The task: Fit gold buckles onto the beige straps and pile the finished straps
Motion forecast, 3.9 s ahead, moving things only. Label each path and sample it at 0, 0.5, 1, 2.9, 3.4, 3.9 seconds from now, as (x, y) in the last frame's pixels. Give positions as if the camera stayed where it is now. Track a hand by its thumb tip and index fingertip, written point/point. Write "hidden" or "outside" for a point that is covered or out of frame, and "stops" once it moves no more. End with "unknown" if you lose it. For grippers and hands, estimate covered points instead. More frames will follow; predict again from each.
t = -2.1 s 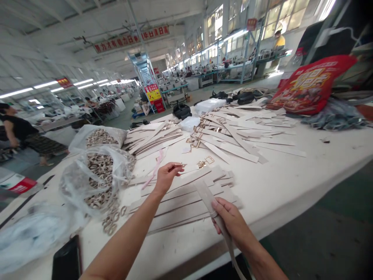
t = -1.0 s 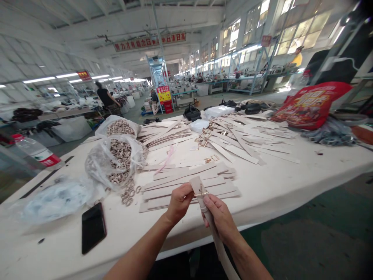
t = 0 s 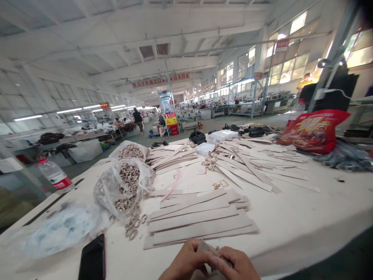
beige strap: (214, 264) (217, 269) (211, 262) hidden hidden outside
gold buckle: (217, 252) (216, 257) (216, 261) hidden hidden hidden
left hand: (214, 258)/(218, 260) (212, 275)/(216, 271) (213, 263)/(209, 259) unknown

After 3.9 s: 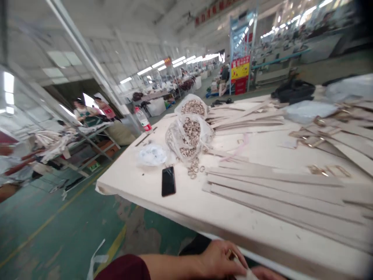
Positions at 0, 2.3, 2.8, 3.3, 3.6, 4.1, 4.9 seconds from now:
beige strap: hidden (280, 162) (295, 193) (321, 250) outside (292, 271) (269, 229)
left hand: (248, 266)/(245, 265) (242, 217)/(247, 209) unknown

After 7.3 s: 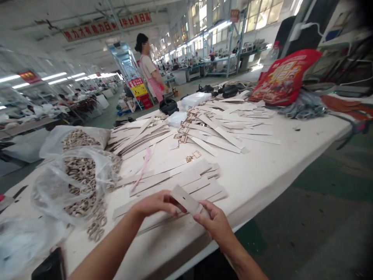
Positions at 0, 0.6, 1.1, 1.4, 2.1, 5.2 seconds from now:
beige strap: (197, 209) (202, 203) (203, 222) (198, 241) (204, 245) outside
gold buckle: (196, 155) (197, 149) (169, 197) (161, 218) (167, 224) (166, 277)
small beige keeper loop: (199, 209) (204, 203) (206, 216) (206, 234) (198, 237) hidden
left hand: (183, 204)/(190, 198) (196, 148)/(197, 147) (169, 194)/(170, 192) (158, 217)/(166, 208) (161, 235)/(157, 233) outside/(164, 277)
right hand: (194, 214)/(193, 205) (200, 207)/(196, 201) (200, 225)/(201, 210) (201, 245)/(199, 224) (197, 241)/(195, 233) unknown

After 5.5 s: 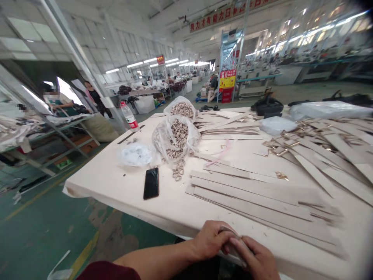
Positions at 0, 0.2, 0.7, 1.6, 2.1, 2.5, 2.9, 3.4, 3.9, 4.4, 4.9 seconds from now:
beige strap: (238, 243) (240, 247) (243, 272) (237, 200) (227, 200) (220, 199) (253, 213) (258, 212) (255, 205) (260, 216) (262, 217)
gold buckle: (237, 241) (240, 239) (232, 240) (193, 185) (194, 186) (195, 188) (196, 189) (203, 195) (206, 199) hidden hidden
small beige keeper loop: hidden hidden hidden (202, 188) (203, 189) (204, 190) (204, 192) (211, 197) hidden hidden hidden
small beige keeper loop: hidden hidden hidden hidden hidden (176, 173) (212, 196) (217, 202) (216, 202) (216, 204) (219, 203)
left hand: (234, 237)/(239, 245) (226, 221)/(238, 238) (232, 236)/(225, 237) (198, 186)/(197, 190) unknown
right hand: (232, 243)/(237, 259) (235, 240)/(244, 258) (231, 247)/(227, 260) (198, 177)/(202, 178) (173, 176)/(177, 174) (176, 177)/(175, 178) (212, 194)/(213, 196) (218, 202)/(217, 203) (218, 203)/(218, 204) (219, 205)/(218, 208) (221, 204)/(221, 207)

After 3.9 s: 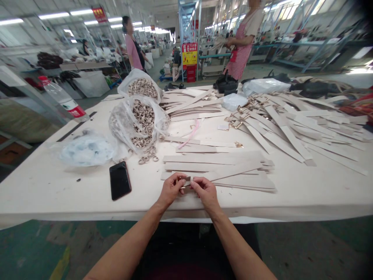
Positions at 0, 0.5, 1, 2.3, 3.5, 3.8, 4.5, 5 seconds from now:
beige strap: (223, 176) (227, 184) (230, 184) (240, 188) (268, 277) (263, 279) outside outside
gold buckle: (181, 183) hidden hidden (182, 183) (196, 221) (196, 233) (196, 232) (200, 242)
small beige keeper loop: hidden hidden hidden (193, 183) (201, 225) (198, 237) (202, 235) (200, 239)
small beige keeper loop: (191, 183) (191, 184) (193, 183) (196, 184) (205, 227) (202, 239) (207, 235) (204, 240)
left hand: (185, 181)/(186, 178) (188, 184)/(192, 184) (188, 182)/(188, 180) (192, 182)/(190, 179) (198, 221)/(201, 221) (196, 231)/(199, 232) (206, 233)/(203, 228) (203, 250)/(208, 236)
right hand: (192, 183)/(193, 184) (194, 184)/(193, 187) (195, 183)/(196, 185) (197, 190)/(198, 175) (205, 230)/(204, 225) (203, 239)/(203, 238) (209, 235)/(210, 239) (208, 240)/(211, 242)

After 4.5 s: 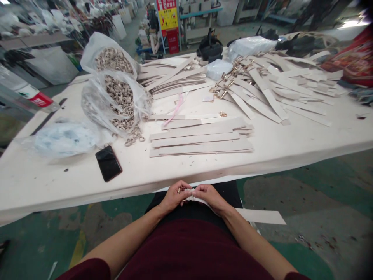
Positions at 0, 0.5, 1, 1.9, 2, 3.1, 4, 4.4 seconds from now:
beige strap: (236, 213) (234, 211) (225, 200) (252, 74) (252, 74) (252, 74) (252, 74) hidden
gold buckle: (181, 192) (183, 197) (180, 187) (242, 56) (242, 56) (242, 56) (242, 56) hidden
beige strap: hidden (196, 131) (196, 131) (191, 124) (190, 124) (203, 171) (184, 152) (179, 158)
small beige keeper loop: hidden hidden hidden hidden hidden hidden (123, 138) (170, 157)
left hand: (191, 192)/(190, 190) (190, 205)/(194, 194) (187, 198)/(189, 187) (187, 161)/(191, 153) (187, 162)/(191, 152) (184, 155)/(185, 153) (129, 142)/(129, 142) (171, 155)/(172, 155)
right hand: (193, 193)/(195, 196) (193, 197)/(196, 198) (205, 203)/(206, 201) (194, 136)/(192, 131) (194, 134)/(192, 129) (192, 163)/(192, 171) (187, 155)/(187, 152) (189, 162)/(182, 158)

